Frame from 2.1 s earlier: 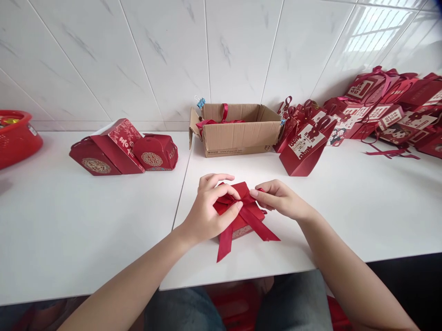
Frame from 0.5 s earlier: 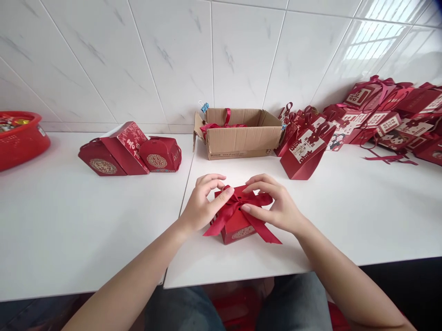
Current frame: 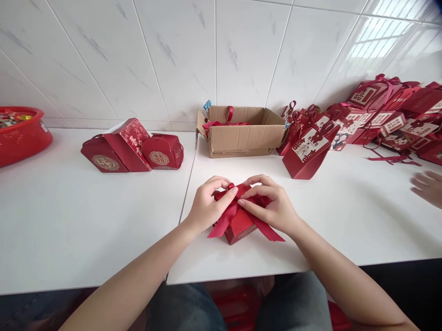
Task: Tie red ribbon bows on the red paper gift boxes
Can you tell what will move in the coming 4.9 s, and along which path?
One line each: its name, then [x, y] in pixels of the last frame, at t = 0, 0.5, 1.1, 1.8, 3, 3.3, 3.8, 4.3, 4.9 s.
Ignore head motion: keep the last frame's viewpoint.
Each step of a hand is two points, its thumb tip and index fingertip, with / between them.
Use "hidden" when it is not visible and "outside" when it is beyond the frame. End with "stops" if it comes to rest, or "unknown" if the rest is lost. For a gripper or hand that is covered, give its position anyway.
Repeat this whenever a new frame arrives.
red hexagonal gift box with ribbon bow: [240, 216] [240, 217] [239, 212] [240, 213] [242, 218] [242, 217] [243, 219] [233, 190] [227, 193]
left hand: [236, 189]/[233, 197] [233, 188]/[232, 196] [229, 187]/[228, 194] [233, 187]/[225, 199] [230, 190]/[218, 191] [217, 183]/[213, 175] [230, 235]/[250, 194] [230, 206]/[232, 169] [227, 187]/[223, 174]
right hand: [240, 203]/[242, 204] [244, 205]/[251, 211] [254, 195]/[259, 190] [257, 194]/[271, 205] [265, 190]/[262, 187] [270, 179]/[269, 177] [252, 197]/[251, 194] [258, 177]/[246, 183] [244, 195]/[241, 199]

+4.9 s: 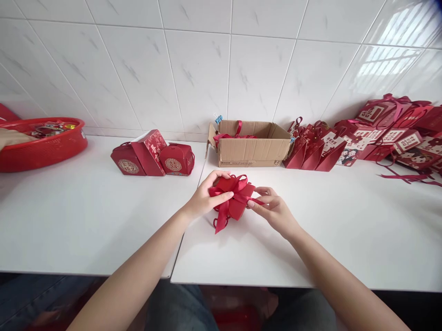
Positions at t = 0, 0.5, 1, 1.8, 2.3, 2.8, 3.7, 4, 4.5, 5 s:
red hexagonal gift box with ribbon bow: [232, 199] [234, 197] [234, 198] [247, 211] [252, 207] [252, 207] [249, 207] [246, 210] [243, 215] [243, 216]
left hand: [233, 193]/[230, 181] [233, 192]/[229, 180] [233, 192]/[230, 181] [231, 185]/[220, 190] unknown
right hand: [247, 201]/[245, 206] [250, 201]/[245, 205] [252, 202]/[248, 207] [258, 187]/[255, 189] [256, 189]/[259, 184] [254, 194]/[258, 184] [256, 192]/[256, 182] [273, 179]/[264, 183] [269, 191]/[263, 185] [272, 188]/[266, 183]

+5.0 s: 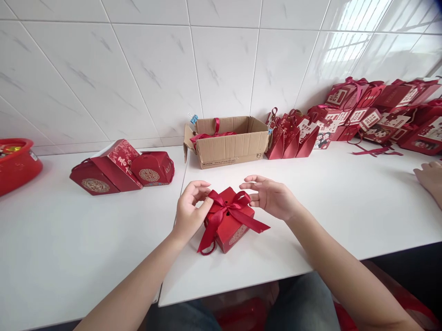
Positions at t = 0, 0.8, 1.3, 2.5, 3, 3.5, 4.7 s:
red hexagonal gift box with ribbon bow: [229, 220] [228, 221] [229, 220] [229, 192] [228, 188] [227, 195] [233, 187]
left hand: [212, 197]/[209, 188] [216, 202]/[219, 197] [214, 202]/[222, 193] [219, 200]/[217, 187] [214, 199]/[215, 178] [219, 207]/[219, 196] [200, 184]/[200, 186]
right hand: [253, 185]/[247, 181] [251, 191]/[250, 184] [248, 185]/[247, 188] [250, 186]/[244, 183] [244, 196]/[239, 175] [232, 216]/[242, 173] [232, 204]/[250, 175]

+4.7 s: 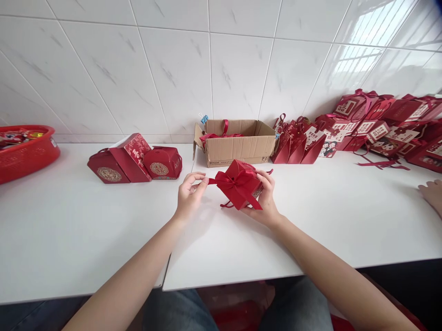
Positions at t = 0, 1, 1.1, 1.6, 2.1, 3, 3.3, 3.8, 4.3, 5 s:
red hexagonal gift box with ribbon bow: [240, 185] [253, 176] [257, 173] [261, 170] [288, 167] [348, 167] stops
red floral rectangular gift box: [133, 157] [133, 157] [133, 157] [133, 157] [133, 157] [133, 157] [133, 157] [133, 157] [132, 158] [191, 149]
left hand: [208, 179]/[208, 182] [239, 216]/[238, 223] [238, 215]/[237, 222] [229, 198]/[227, 203] [230, 199]/[228, 203] [232, 202]/[228, 207] [226, 199]/[225, 202] [146, 163]/[119, 156] [133, 155]/[120, 149] [176, 132]/[159, 132]
right hand: [237, 202]/[257, 175] [245, 192]/[271, 168] [247, 188]/[269, 168] [257, 179]/[275, 166] [282, 170]/[309, 161] [326, 180]/[334, 172] [321, 186]/[320, 181] [320, 185]/[318, 182] [319, 186]/[316, 182] [267, 183]/[267, 174]

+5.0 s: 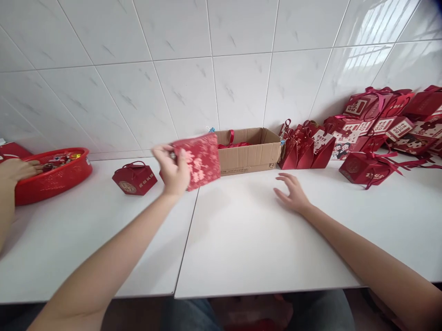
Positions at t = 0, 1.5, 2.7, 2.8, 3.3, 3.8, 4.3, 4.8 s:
red floral rectangular gift box: [198, 162] [236, 188] [249, 201] stops
left hand: [184, 148]/[170, 149] [220, 174]/[224, 178] [213, 168]/[217, 176] [214, 169]/[217, 177] [216, 172]/[219, 180] [221, 175]/[223, 186] stops
right hand: [274, 189]/[274, 180] [257, 160]/[247, 173] [251, 173]/[251, 173] [247, 176]/[250, 173] [242, 176]/[245, 171] [247, 170]/[251, 174] [244, 172]/[244, 169] [250, 165]/[253, 153]

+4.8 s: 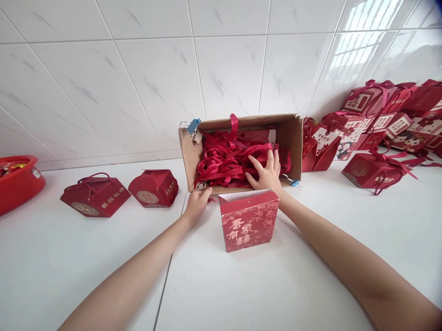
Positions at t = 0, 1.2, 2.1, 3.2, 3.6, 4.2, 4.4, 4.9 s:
red satin ribbon piece: hidden hidden hidden hidden [268, 155] [273, 142] [277, 140] [290, 135]
left hand: [213, 188]/[214, 201] [212, 188]/[214, 200] [213, 189]/[214, 202] [212, 188]/[214, 202] [213, 188]/[214, 202] [213, 188]/[213, 203] [213, 187]/[213, 203] [208, 182]/[216, 188]
right hand: [247, 173]/[250, 159] [246, 179]/[237, 172] [253, 182]/[241, 162] [254, 167]/[252, 168] [262, 160]/[268, 154] [276, 149]/[276, 143] [281, 144]/[283, 139] [300, 135]/[300, 134]

